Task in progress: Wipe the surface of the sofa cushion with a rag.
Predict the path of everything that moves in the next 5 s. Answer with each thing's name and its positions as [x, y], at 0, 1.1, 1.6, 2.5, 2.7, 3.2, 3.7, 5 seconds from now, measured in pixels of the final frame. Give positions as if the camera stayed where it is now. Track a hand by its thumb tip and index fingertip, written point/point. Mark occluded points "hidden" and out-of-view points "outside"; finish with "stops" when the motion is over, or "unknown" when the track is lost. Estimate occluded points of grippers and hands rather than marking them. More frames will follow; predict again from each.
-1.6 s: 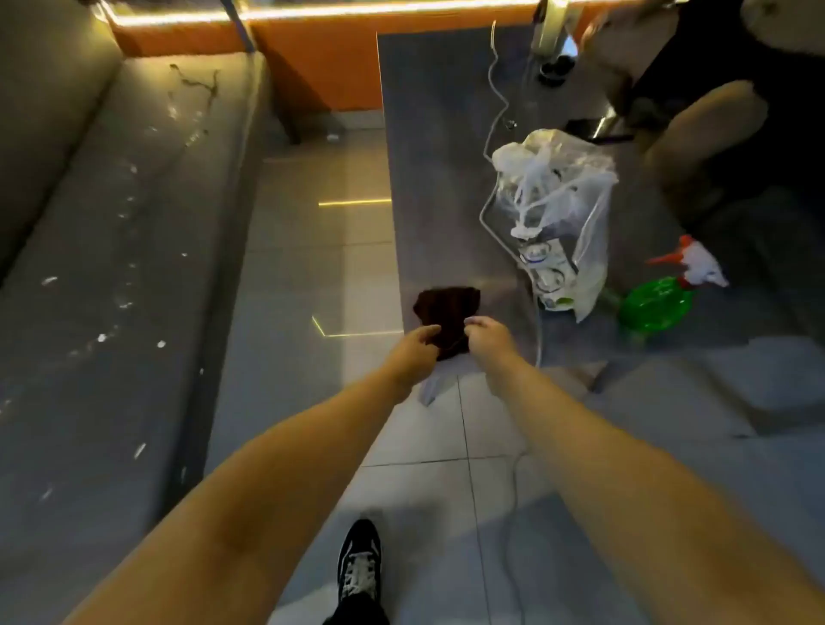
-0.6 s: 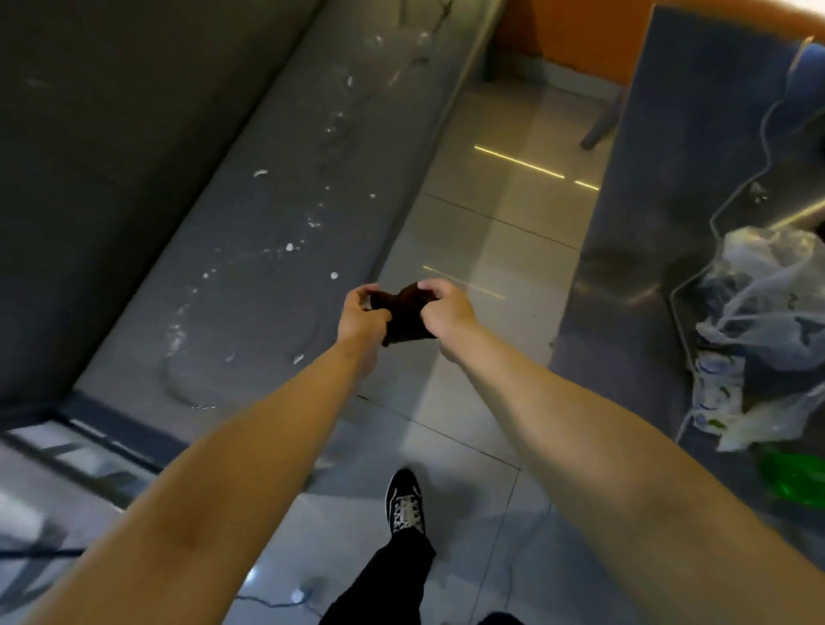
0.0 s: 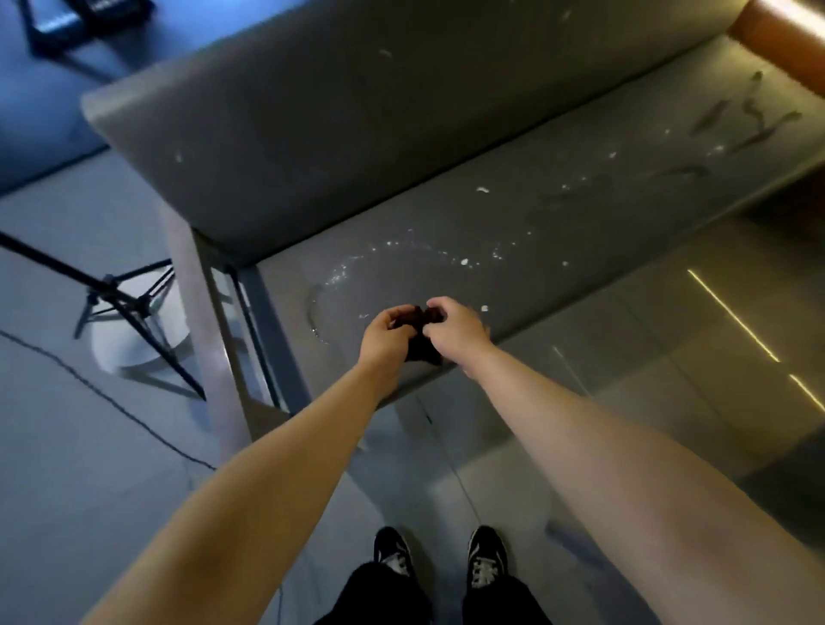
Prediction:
dark red rag: [420, 334] [353, 380] [392, 359] [352, 390] [404, 357] [383, 370] [362, 393] [377, 415]
left hand: [409, 336]/[414, 317] [340, 401]/[326, 384] [348, 411]/[334, 390] [352, 414]/[337, 393] [352, 415]/[338, 394] [348, 412]/[340, 392] [355, 408]/[351, 387] [352, 410]/[351, 389]
right hand: [423, 329]/[420, 304] [359, 387]/[354, 374] [396, 369]/[393, 353] [362, 393]/[350, 378] [408, 371]/[404, 351] [394, 379]/[383, 361] [368, 402]/[359, 387] [379, 418]/[378, 415]

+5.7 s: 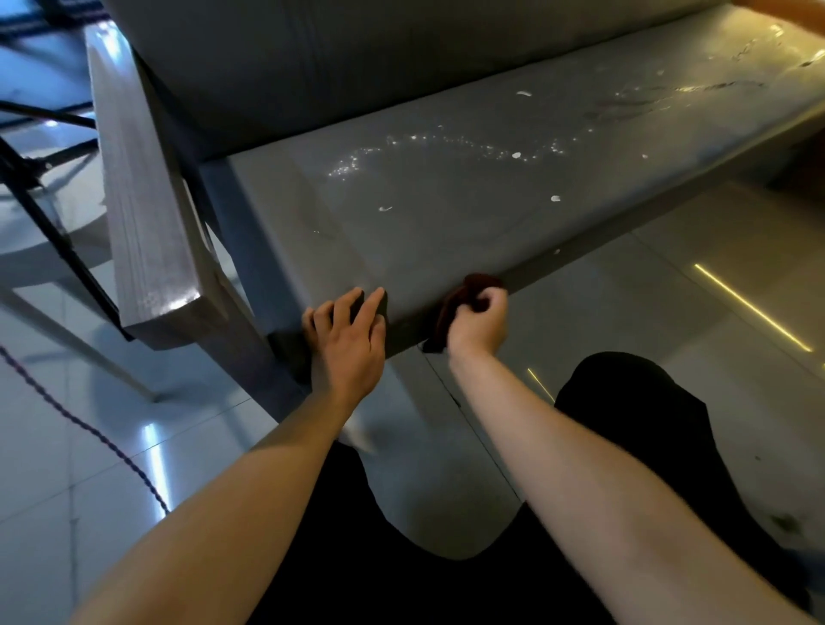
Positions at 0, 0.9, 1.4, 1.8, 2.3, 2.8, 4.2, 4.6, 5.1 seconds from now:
dark red rag: [462, 303] [416, 308] [336, 272] [301, 226] [357, 225] [368, 208] [354, 167] [352, 177] [352, 211]
left hand: [375, 321]/[374, 293] [367, 312]/[373, 289] [339, 275]/[322, 249] [302, 237]/[284, 205] [362, 245]/[360, 226] [368, 227]/[361, 203] [358, 190]/[353, 166] [357, 199]/[348, 174] [327, 230]/[304, 213]
right hand: [467, 310]/[470, 298] [417, 317]/[419, 309] [344, 260]/[332, 252] [366, 232]/[364, 237] [383, 219]/[373, 210] [397, 202]/[382, 198] [388, 179]/[376, 174] [391, 185]/[379, 179] [361, 233]/[345, 214]

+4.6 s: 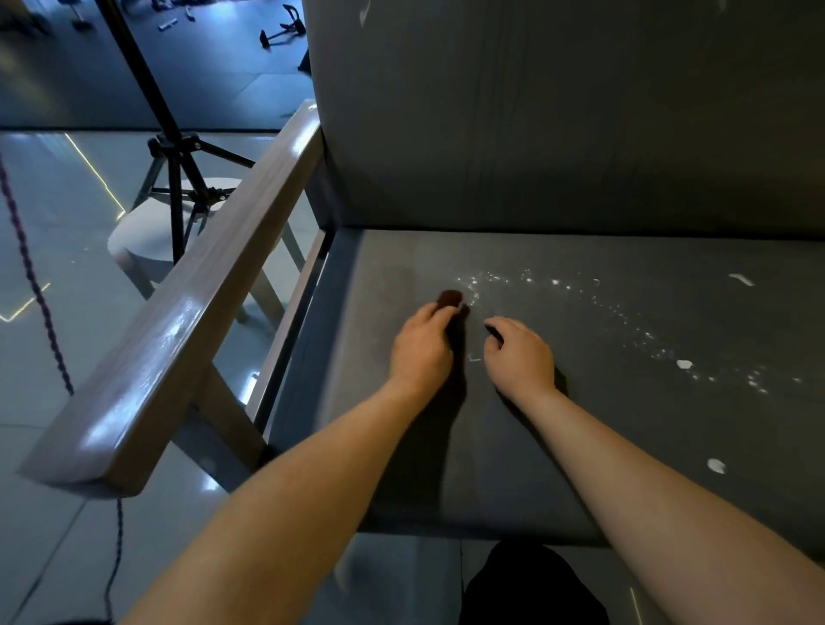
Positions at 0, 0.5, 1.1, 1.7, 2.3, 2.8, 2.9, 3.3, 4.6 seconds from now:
dark red rag: [452, 309] [430, 348] [423, 348] [491, 342] [510, 340] [525, 336] [480, 347] [497, 308] [434, 272]
left hand: [445, 336]/[451, 303] [391, 358]/[382, 327] [401, 374]/[398, 339] [430, 383]/[423, 346] [429, 380]/[425, 348] [429, 378]/[426, 344] [428, 377]/[426, 346] [423, 337]/[416, 308] [427, 316]/[422, 288]
right hand: [493, 334]/[486, 318] [426, 378]/[423, 347] [431, 377]/[419, 349] [500, 346]/[502, 334] [509, 355]/[511, 348] [524, 352]/[521, 341] [474, 358]/[469, 347] [501, 322]/[494, 308] [432, 287]/[430, 264]

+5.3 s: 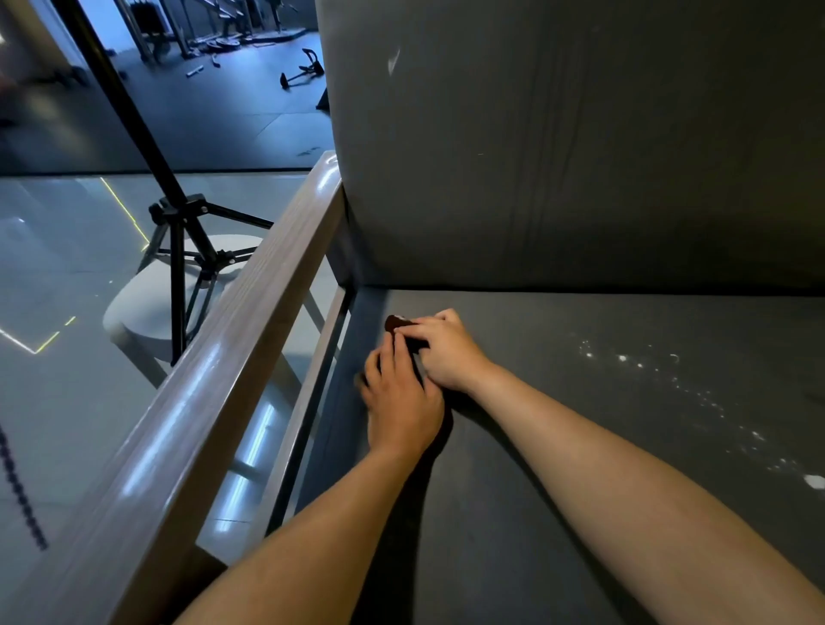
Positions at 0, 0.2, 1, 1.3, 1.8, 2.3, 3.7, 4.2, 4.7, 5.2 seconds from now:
dark red rag: [401, 329] [437, 299] [463, 310] [538, 312] [462, 418] [438, 469] [693, 537] [719, 585] [714, 612] [791, 582]
left hand: [426, 370]/[396, 330] [411, 372]/[378, 333] [458, 378]/[445, 343] [458, 377]/[445, 345] [447, 441]/[443, 396] [424, 498]/[419, 447] [629, 595]/[610, 526] outside/[634, 554] outside/[637, 553] outside/[642, 560]
right hand: [427, 342]/[398, 322] [451, 325]/[429, 296] [483, 329]/[464, 302] [555, 343]/[538, 307] [499, 445]/[458, 417] [464, 499]/[432, 466] [718, 590]/[688, 521] outside/[714, 574] outside/[699, 601] outside/[780, 570]

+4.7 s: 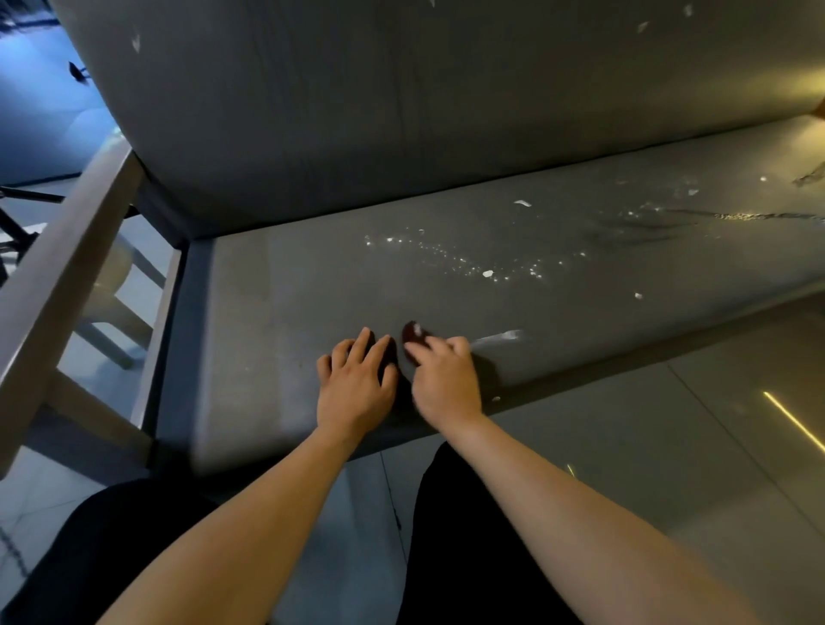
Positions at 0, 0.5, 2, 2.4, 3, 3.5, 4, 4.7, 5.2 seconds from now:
dark red rag: [414, 339] [454, 315] [527, 377] [472, 409] [472, 403] [417, 369] [363, 347] [240, 356] [282, 389]
left hand: [390, 362]/[384, 332] [394, 361]/[387, 334] [433, 395]/[443, 366] [432, 395]/[441, 367] [431, 396]/[440, 370] [412, 392]/[417, 357] [331, 401]/[336, 364] [239, 372]/[237, 345] [273, 406]/[273, 374]
right hand: [424, 357]/[413, 342] [452, 335]/[453, 313] [516, 396]/[528, 369] [458, 413]/[472, 393] [463, 405]/[474, 386] [422, 385]/[419, 361] [367, 361]/[364, 341] [311, 373]/[305, 356] [315, 375]/[308, 359]

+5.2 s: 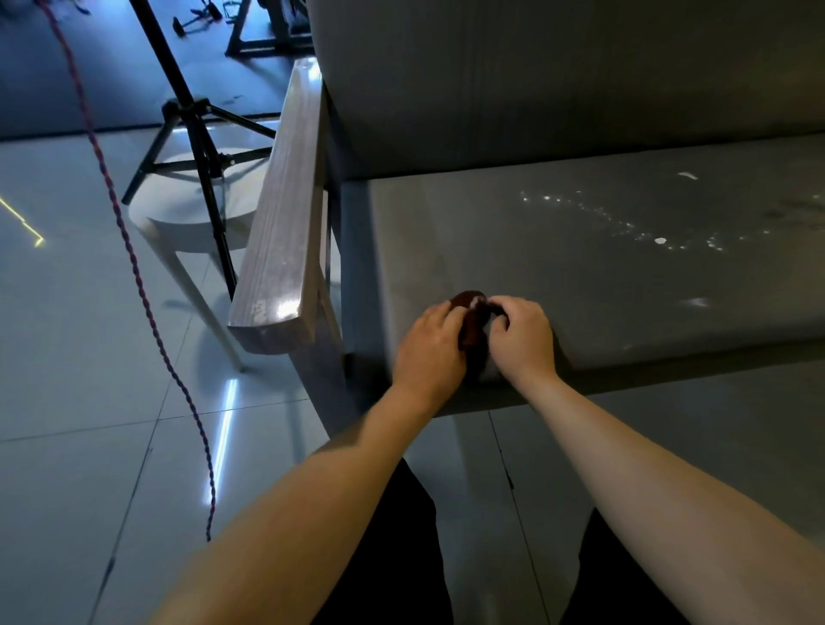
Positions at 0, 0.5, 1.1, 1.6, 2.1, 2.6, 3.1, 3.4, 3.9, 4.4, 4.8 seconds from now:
dark red rag: [472, 322] [497, 315] [647, 325] [590, 328] [627, 323] [657, 324] [726, 333] [652, 355] [642, 339] [662, 298] [735, 285]
left hand: [464, 337]/[462, 308] [504, 342]/[501, 310] [672, 380]/[661, 330] [580, 340]/[591, 304] [577, 338]/[582, 305] [587, 346]/[590, 311] [622, 344]/[626, 318] [621, 344]/[630, 319] [626, 336]/[626, 314] [644, 312]/[641, 282] [639, 305]/[631, 279]
right hand: [503, 313]/[491, 299] [521, 307]/[501, 301] [675, 333]/[662, 318] [593, 340]/[582, 306] [636, 344]/[628, 327] [664, 359]/[659, 325] [708, 354]/[722, 333] [643, 369]/[641, 355] [640, 336]/[636, 327] [663, 307]/[653, 293] [730, 302]/[725, 295]

